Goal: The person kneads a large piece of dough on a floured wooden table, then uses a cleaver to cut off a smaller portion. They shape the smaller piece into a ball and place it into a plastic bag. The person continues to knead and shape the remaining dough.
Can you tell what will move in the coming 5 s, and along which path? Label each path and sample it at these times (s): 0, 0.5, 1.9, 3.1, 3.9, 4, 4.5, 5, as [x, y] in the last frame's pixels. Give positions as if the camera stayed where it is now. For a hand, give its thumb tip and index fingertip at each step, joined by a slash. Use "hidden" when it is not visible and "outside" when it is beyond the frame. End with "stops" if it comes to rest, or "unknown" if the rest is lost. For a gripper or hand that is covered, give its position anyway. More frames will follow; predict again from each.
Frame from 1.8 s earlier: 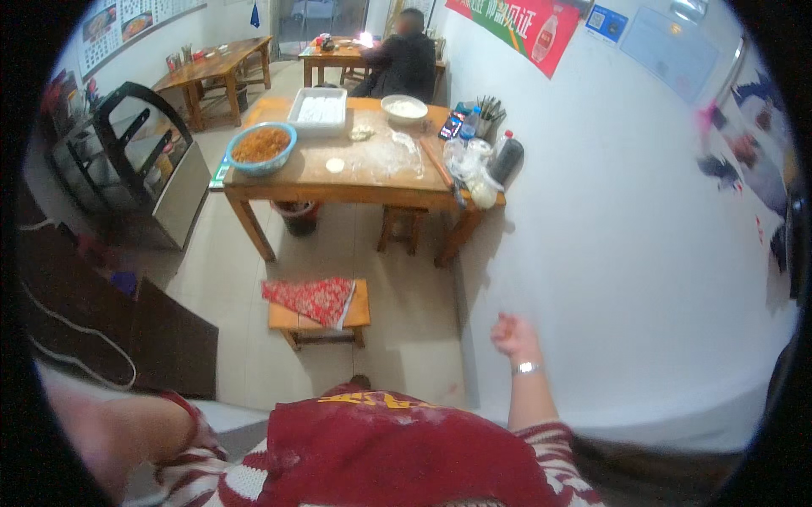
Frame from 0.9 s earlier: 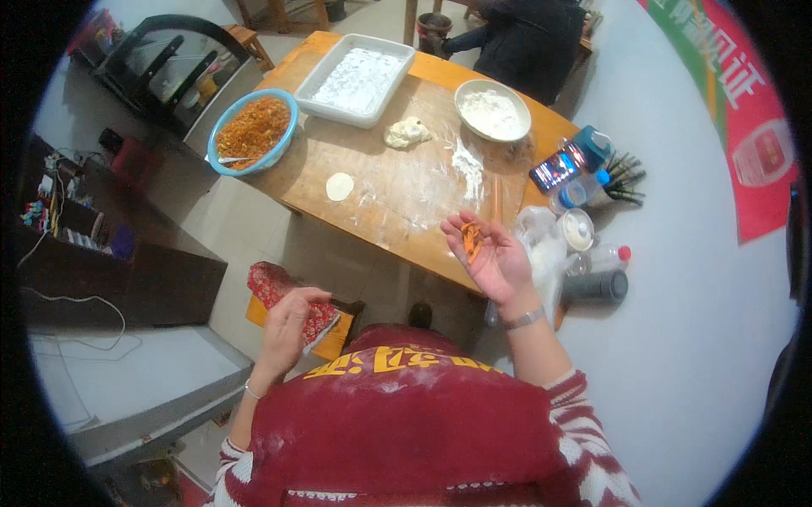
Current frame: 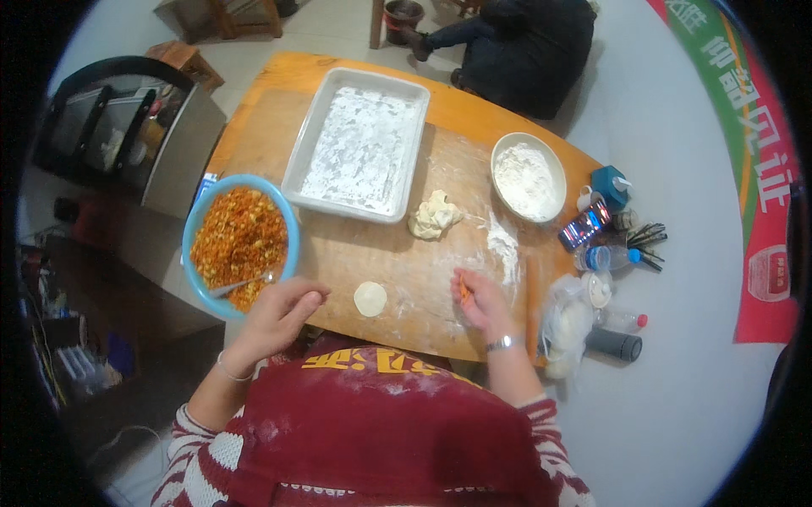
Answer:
orange food scraps: [464, 294] hidden [466, 176] stops
small lump of dough scraps: [434, 215] [434, 215] [432, 297] [510, 301] [531, 352] [530, 354] [529, 363] [500, 344]
left hand: [319, 297]/[324, 295] [270, 301]/[272, 294] [361, 297]/[350, 285] [394, 328]/[398, 304] [437, 338]/[439, 305] [436, 335]/[441, 304] [437, 371]/[450, 342] [468, 345]/[466, 332]
right hand: [461, 276]/[454, 271] [460, 177]/[460, 174] [421, 310]/[428, 285] [526, 298]/[501, 276] [545, 348]/[526, 330] [544, 351]/[526, 332] [541, 358]/[524, 341] [527, 327]/[495, 318]

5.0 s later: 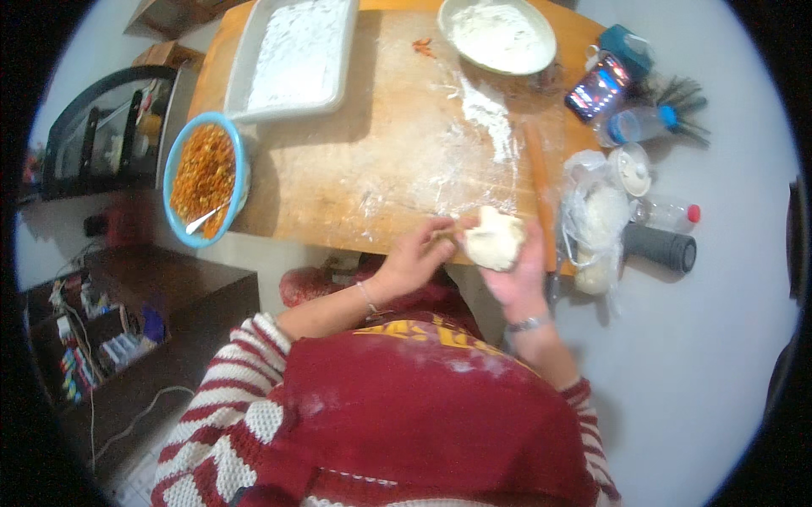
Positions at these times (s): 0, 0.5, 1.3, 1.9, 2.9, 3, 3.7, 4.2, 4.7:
small lump of dough scraps: [494, 240] [373, 178] [332, 155] [322, 161] stops
large piece of dough: [600, 238] [600, 238] [594, 227] [626, 295] [392, 174] stops
clear plastic bag: [600, 253] [600, 253] [595, 238] [629, 296] [404, 190] [404, 190] [404, 190] [409, 194] [407, 186]
left hand: [452, 243]/[454, 228] [347, 142]/[390, 150] [331, 163]/[320, 136] [306, 186]/[294, 168] [289, 203]/[285, 183] [288, 206]/[284, 186] [340, 181]/[340, 155] [351, 172]/[367, 156] [378, 149]/[388, 140]
right hand: [534, 217]/[492, 208] [438, 189]/[425, 174] [598, 248]/[606, 247] [658, 291]/[659, 283] [565, 114]/[596, 99] [571, 115]/[601, 99] [500, 166]/[504, 164] [449, 212]/[453, 204] [424, 207]/[421, 181]

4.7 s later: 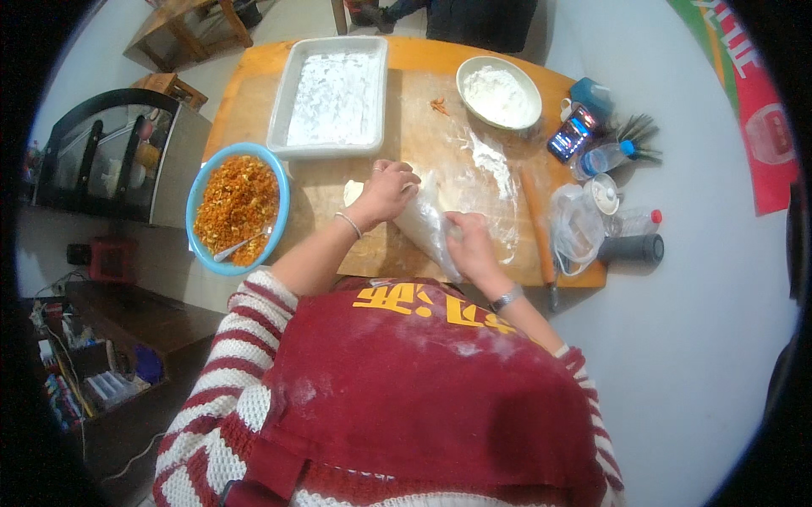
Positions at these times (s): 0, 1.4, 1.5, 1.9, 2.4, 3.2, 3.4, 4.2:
clear plastic bag: [428, 223] [424, 223] [423, 223] [417, 221] [423, 231] [430, 190] [440, 219] [479, 251]
left hand: [409, 189]/[415, 182] [336, 239]/[330, 236] [302, 283]/[295, 284] [381, 214]/[396, 202] [406, 210]/[417, 203] [381, 162]/[388, 155] [367, 160]/[374, 157] [407, 203]/[426, 164]
right hand: [451, 236]/[447, 216] [442, 237]/[441, 222] [441, 235]/[440, 220] [427, 231]/[430, 223] [446, 230]/[446, 226] [468, 222]/[472, 207] [523, 250]/[523, 240] [419, 237]/[422, 231]

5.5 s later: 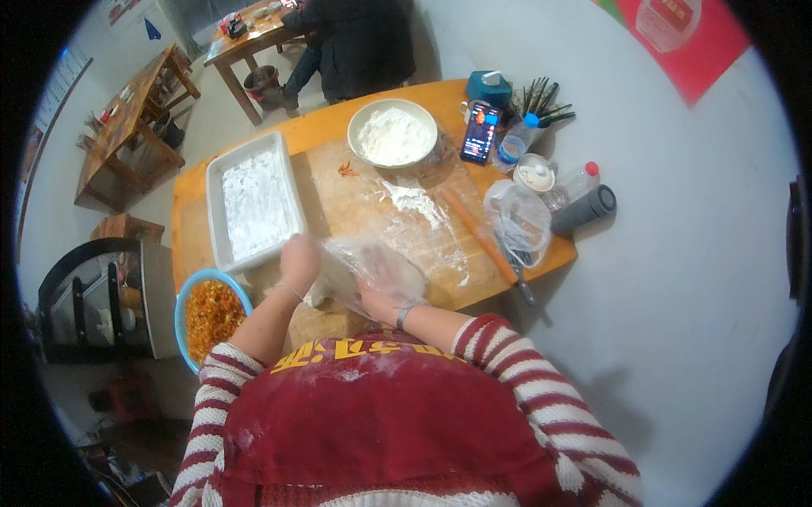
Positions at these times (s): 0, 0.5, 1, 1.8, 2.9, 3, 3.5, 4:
large piece of dough: [384, 270] [393, 278] [456, 270] [457, 275] [457, 293] [463, 285] [460, 305] [534, 234]
clear plastic bag: [362, 266] [400, 269] [465, 243] [454, 272] [450, 300] [452, 294] [428, 281] [448, 294]
left hand: [313, 251]/[311, 249] [368, 246]/[374, 233] [509, 141]/[517, 148] [422, 260]/[428, 252] [425, 358]/[428, 346] [426, 356]/[430, 343] [367, 280]/[375, 268] [356, 355]/[365, 334]
right hand: [358, 281]/[355, 257] [370, 283]/[376, 250] [519, 241]/[435, 229] [526, 233]/[448, 221] [472, 265]/[433, 260] [481, 256]/[437, 249] [513, 261]/[436, 261] [595, 210]/[544, 173]

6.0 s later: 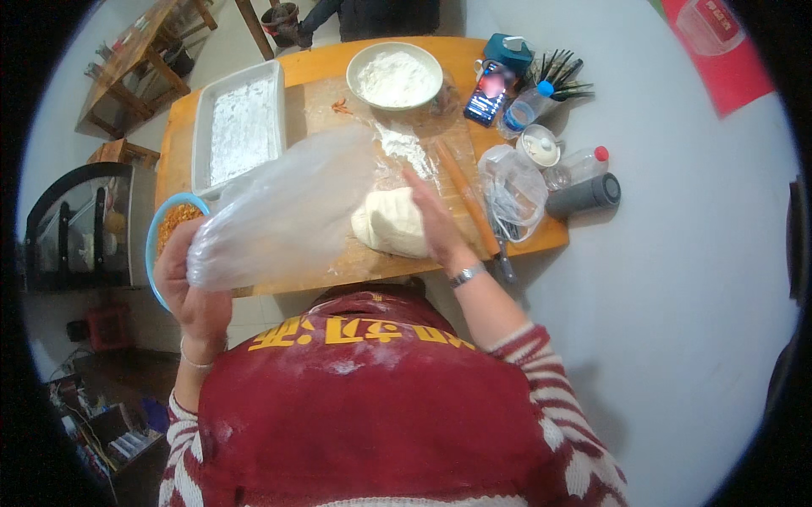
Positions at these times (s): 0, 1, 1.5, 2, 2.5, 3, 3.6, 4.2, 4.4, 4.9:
clear plastic bag: [282, 213] [527, 187] [522, 189] [542, 177] stops
left hand: [212, 249]/[212, 225] [360, 290]/[363, 258] [309, 294]/[308, 279] [285, 273]/[288, 260] [288, 289]/[290, 275] [301, 295]/[302, 283] [306, 303]/[306, 292] [304, 299]/[304, 290] [305, 296]/[304, 285] [307, 289]/[307, 279]
right hand: [412, 197]/[397, 187] [534, 204]/[540, 194] [521, 197]/[525, 202] [550, 185]/[558, 183] [481, 95]/[507, 99] [476, 96]/[513, 102] stops

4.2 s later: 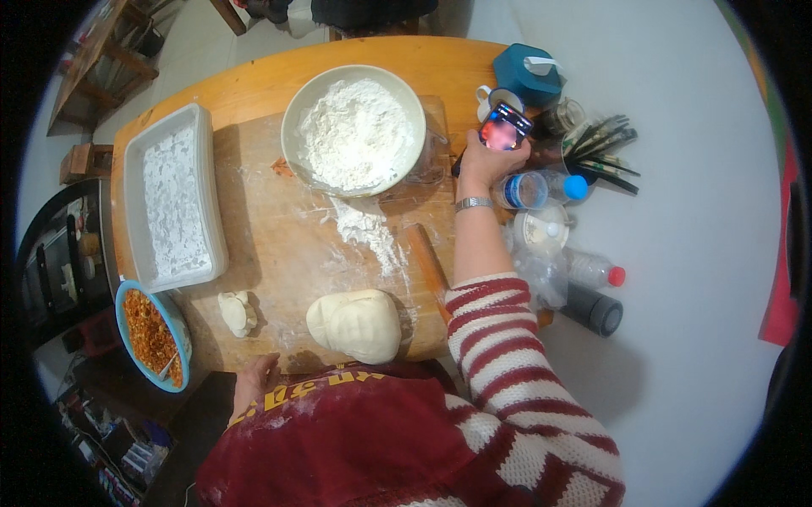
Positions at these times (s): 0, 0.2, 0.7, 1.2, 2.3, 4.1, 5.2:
small lump of dough scraps: [237, 313] [237, 313] [237, 313] [237, 313] [237, 313] [239, 308] [236, 370]
large piece of dough: [355, 326] [355, 326] [355, 326] [355, 326] [355, 326] [355, 326] [297, 358]
left hand: [273, 367]/[272, 357] [273, 367]/[271, 355] [274, 365]/[272, 354] [274, 365]/[272, 353] [276, 364]/[277, 351] [251, 315]/[232, 298] [205, 342]/[226, 336]
right hand: [475, 133]/[523, 138] [476, 133]/[525, 138] [476, 134]/[525, 138] [475, 132]/[525, 137] [474, 132]/[524, 136] [440, 195]/[461, 179] [313, 381]/[311, 344]

